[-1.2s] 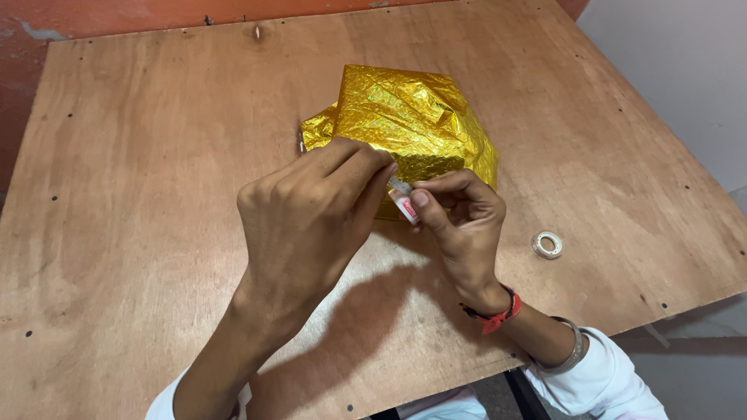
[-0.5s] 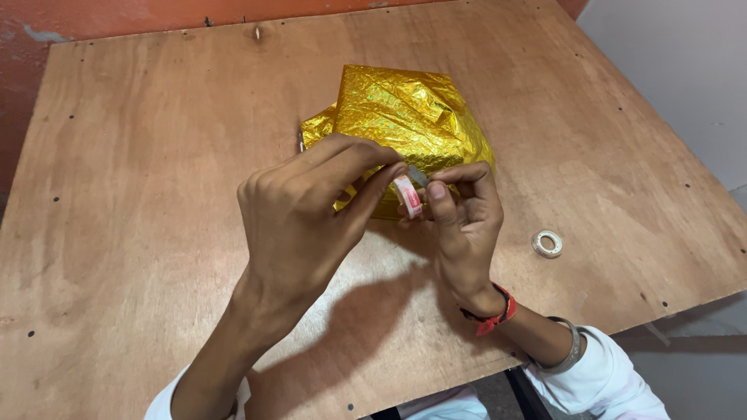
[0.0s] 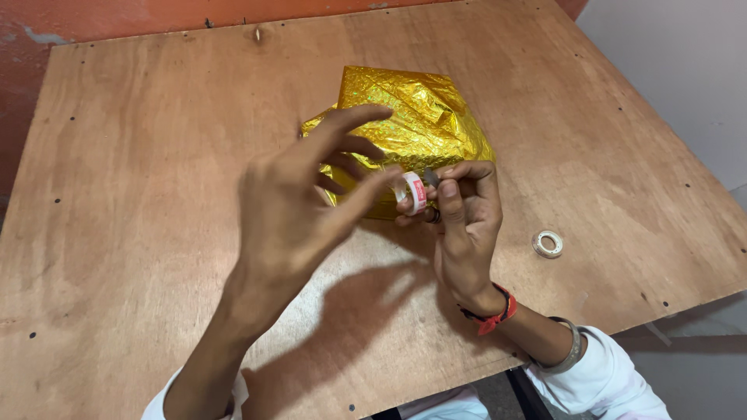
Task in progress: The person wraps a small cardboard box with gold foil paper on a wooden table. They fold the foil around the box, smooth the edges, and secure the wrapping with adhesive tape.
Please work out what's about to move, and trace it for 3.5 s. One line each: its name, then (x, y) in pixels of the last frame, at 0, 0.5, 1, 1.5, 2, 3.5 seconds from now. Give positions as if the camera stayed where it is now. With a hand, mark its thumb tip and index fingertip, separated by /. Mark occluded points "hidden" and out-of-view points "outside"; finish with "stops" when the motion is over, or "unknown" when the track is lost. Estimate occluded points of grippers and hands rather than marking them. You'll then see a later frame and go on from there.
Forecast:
small tape roll with red label: (412, 192) (415, 202) (410, 196) (415, 199) (408, 194) (401, 203)
small grey metal blade: (431, 177) (429, 191) (423, 183) (423, 175) (420, 171) (402, 180)
left hand: (396, 179)/(382, 115) (405, 190)/(383, 91) (403, 180)/(383, 94) (416, 184)/(413, 119) (415, 182)/(426, 126) (399, 169)/(395, 107)
right hand: (450, 187)/(449, 178) (446, 195)/(449, 185) (442, 187)/(449, 179) (438, 184)/(449, 175) (428, 178)/(434, 169) (420, 183)/(422, 170)

